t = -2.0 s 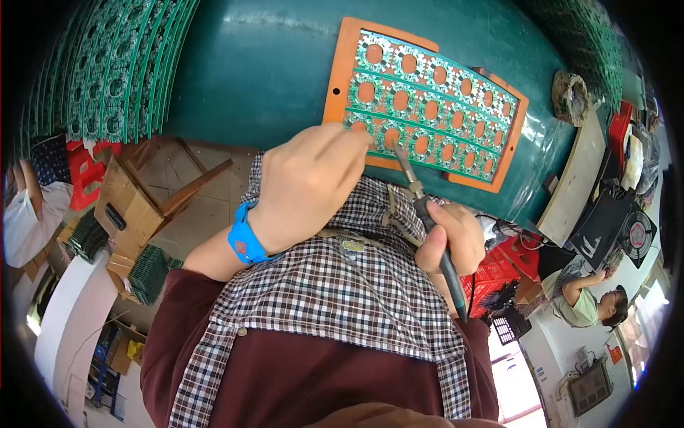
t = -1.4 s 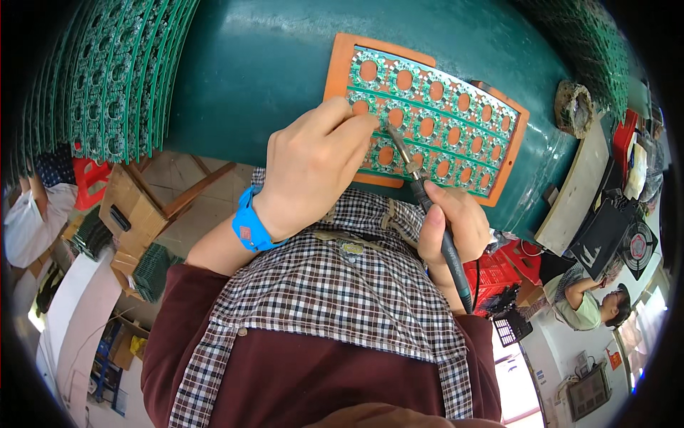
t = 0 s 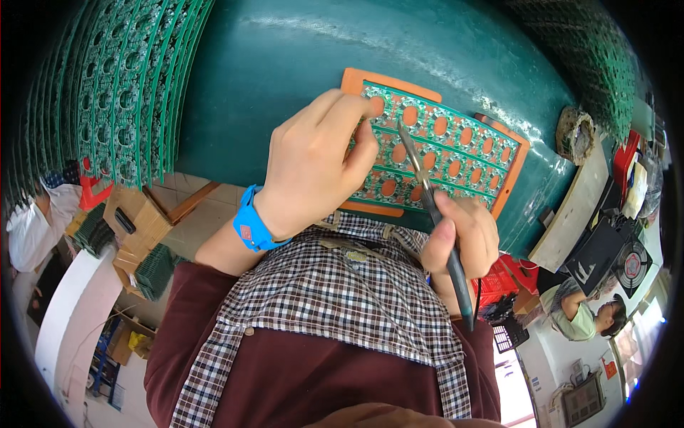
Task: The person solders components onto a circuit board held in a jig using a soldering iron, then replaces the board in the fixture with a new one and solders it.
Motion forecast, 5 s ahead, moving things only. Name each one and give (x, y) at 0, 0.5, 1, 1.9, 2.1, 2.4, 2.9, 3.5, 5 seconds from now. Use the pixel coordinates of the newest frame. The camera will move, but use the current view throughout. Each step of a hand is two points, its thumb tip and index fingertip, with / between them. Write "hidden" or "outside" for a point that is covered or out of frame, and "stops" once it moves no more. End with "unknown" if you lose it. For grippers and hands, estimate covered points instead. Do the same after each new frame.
soldering iron: (438, 216) (423, 224) (412, 243) (418, 225) (409, 246) (394, 246) (405, 231) (422, 210) (424, 191)
thin solder wire: (376, 110) (377, 128) (366, 157) (338, 132) (338, 149) (340, 168) (341, 135) (340, 107) (350, 98)
left hand: (363, 128)/(366, 122) (355, 140)/(363, 130) (349, 164)/(357, 155) (323, 141)/(325, 133) (324, 155)/(325, 151) (325, 172)/(328, 170) (324, 146)/(326, 139) (328, 121)/(328, 112) (338, 105)/(337, 102)
right hand: (439, 213)/(441, 192) (424, 213)/(422, 196) (411, 233)/(408, 218) (421, 220)/(421, 202) (413, 244)/(409, 228) (395, 244)/(389, 229) (406, 221)/(406, 204) (418, 193)/(419, 176) (415, 178)/(420, 160)

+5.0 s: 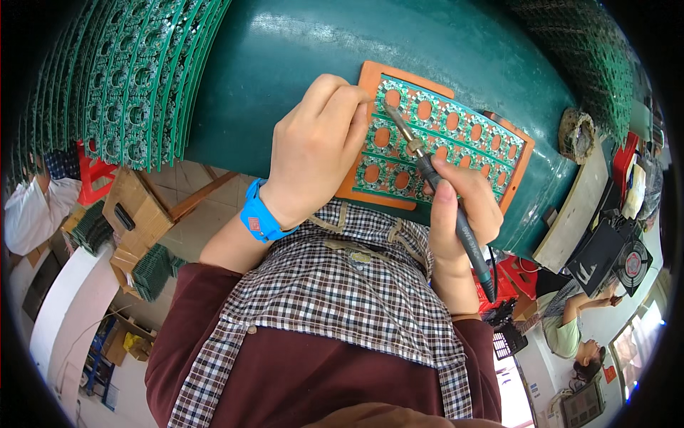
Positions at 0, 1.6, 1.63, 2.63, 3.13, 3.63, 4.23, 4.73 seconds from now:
soldering iron: (440, 190) (575, 194) (583, 199) hidden (625, 205) (475, 179) (471, 177) (521, 213)
green circuit board panel: hidden hidden hidden hidden (533, 174) (429, 143) (422, 133) (429, 156)
left hand: (361, 107)/(361, 103) (345, 149)/(335, 153) (343, 148)/(333, 154) (147, 146)/(146, 162) (156, 129)/(160, 131) (118, 37)/(117, 37) (113, 28)/(107, 28) (181, 63)/(141, 43)
right hand: (432, 178)/(437, 162) (575, 170)/(592, 166) (588, 168)/(600, 163) unknown

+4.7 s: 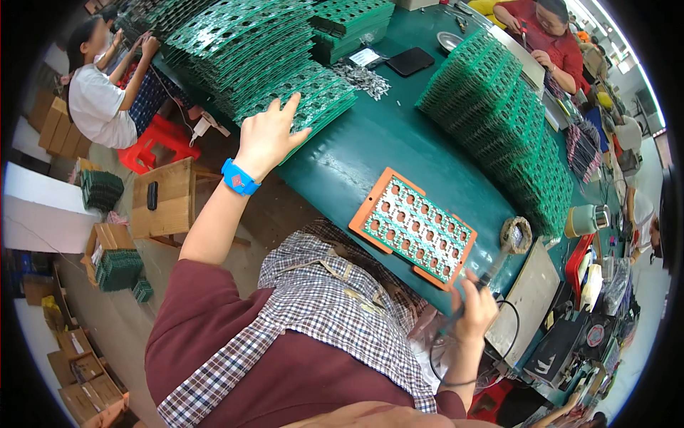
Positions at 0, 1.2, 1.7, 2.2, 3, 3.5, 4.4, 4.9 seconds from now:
soldering iron: (476, 289) (484, 300) (460, 289) (476, 282) (459, 284) (485, 362) (483, 279) (477, 413)
gray metal plate: (525, 304) (525, 304) (525, 304) (525, 304) (525, 304) (520, 308) (419, 232) (506, 340)
left hand: (305, 128)/(293, 98) (281, 145)/(276, 125) (368, 233)/(368, 193) (372, 230)/(380, 199) (354, 253)/(369, 241) (356, 207)/(369, 198) (361, 193)/(363, 173) (332, 161)/(331, 172)
right hand: (457, 287)/(466, 282) (483, 281)/(490, 276) (446, 276)/(460, 271) (460, 277)/(466, 270) (449, 291)/(456, 280) (499, 352)/(500, 364) (474, 269)/(481, 268) (486, 385)/(493, 390)

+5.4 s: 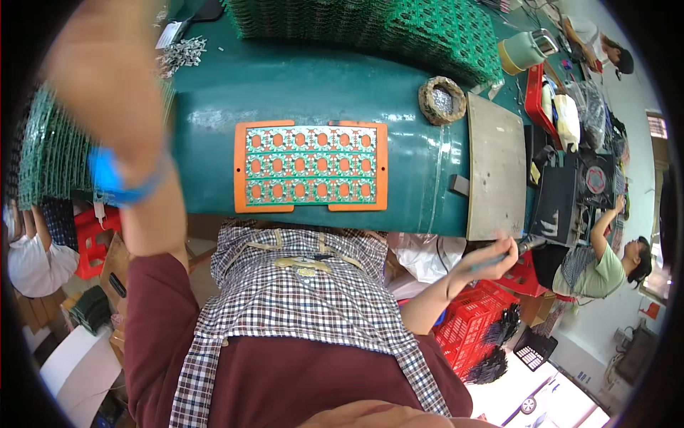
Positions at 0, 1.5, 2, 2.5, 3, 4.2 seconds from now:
soldering iron: (504, 255) (422, 219) (415, 221) (415, 242) (409, 243) (407, 198)
thin solder wire: hidden (367, 168) (369, 169) (370, 192) (357, 198) (361, 152)
right hand: (509, 240)/(514, 238) (417, 208)/(417, 200) (405, 208)/(407, 200) (411, 228)/(409, 223) (406, 233)/(402, 226) (400, 185)/(400, 178)

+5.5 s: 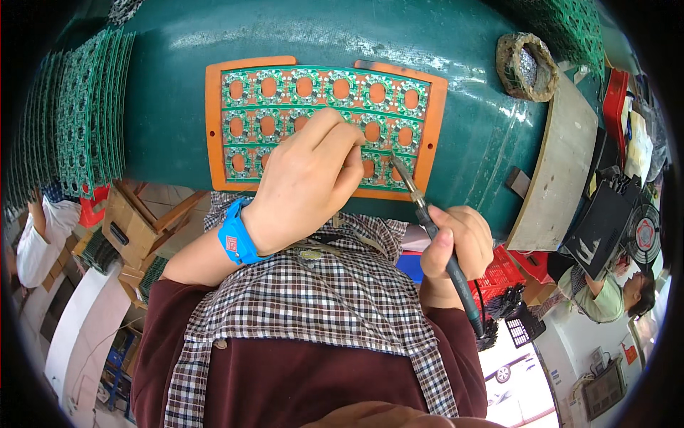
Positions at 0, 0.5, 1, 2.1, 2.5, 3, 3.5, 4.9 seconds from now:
soldering iron: (438, 240) (427, 246) (413, 247) (425, 192) (419, 183) (411, 181) (428, 194) (412, 237)
thin solder wire: (368, 144) (372, 163) (354, 170) (362, 102) (349, 91) (351, 91) (366, 105) (364, 155)
left hand: (349, 153)/(359, 142) (352, 174)/(364, 161) (336, 179)/(343, 168) (347, 122)/(352, 104) (332, 109)/(337, 98) (338, 112)/(341, 98) (349, 120)/(360, 105) (343, 166)/(354, 157)
right hand: (439, 220)/(435, 208) (426, 229)/(425, 222) (412, 234)/(410, 222) (417, 173)/(421, 160) (412, 168)/(416, 153) (406, 163)/(410, 147) (423, 173)/(424, 159) (412, 224)/(411, 210)

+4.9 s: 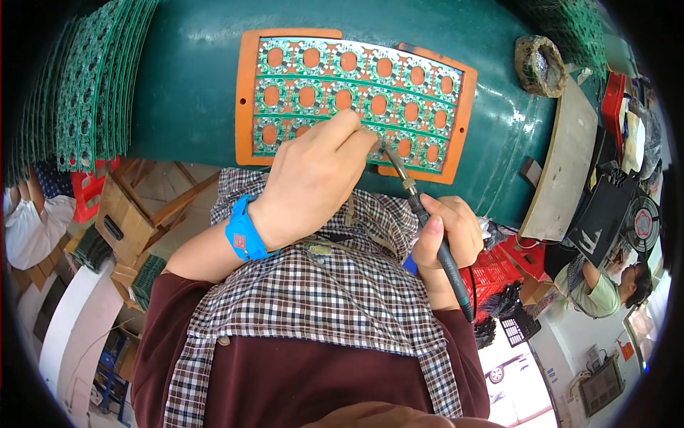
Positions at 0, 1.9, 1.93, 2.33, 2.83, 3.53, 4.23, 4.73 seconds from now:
soldering iron: (429, 225) (437, 183) (438, 178) (433, 172) (436, 167) (421, 164) (416, 201) (412, 224)
thin solder wire: (379, 139) (360, 82) (361, 78) (366, 81) (367, 81) (355, 70) (356, 106) (359, 138)
left hand: (357, 150)/(370, 140) (343, 109)/(351, 89) (344, 107)/(352, 87) (349, 99)/(356, 83) (353, 97)/(358, 81) (345, 86)/(344, 77) (341, 127)/(344, 115) (337, 151)/(346, 141)
right hand: (429, 211)/(427, 197) (431, 170)/(435, 154) (430, 166)/(433, 150) (428, 156)/(428, 140) (430, 152)/(433, 137) (413, 145)/(417, 128) (415, 187)/(414, 172) (413, 214)/(411, 203)

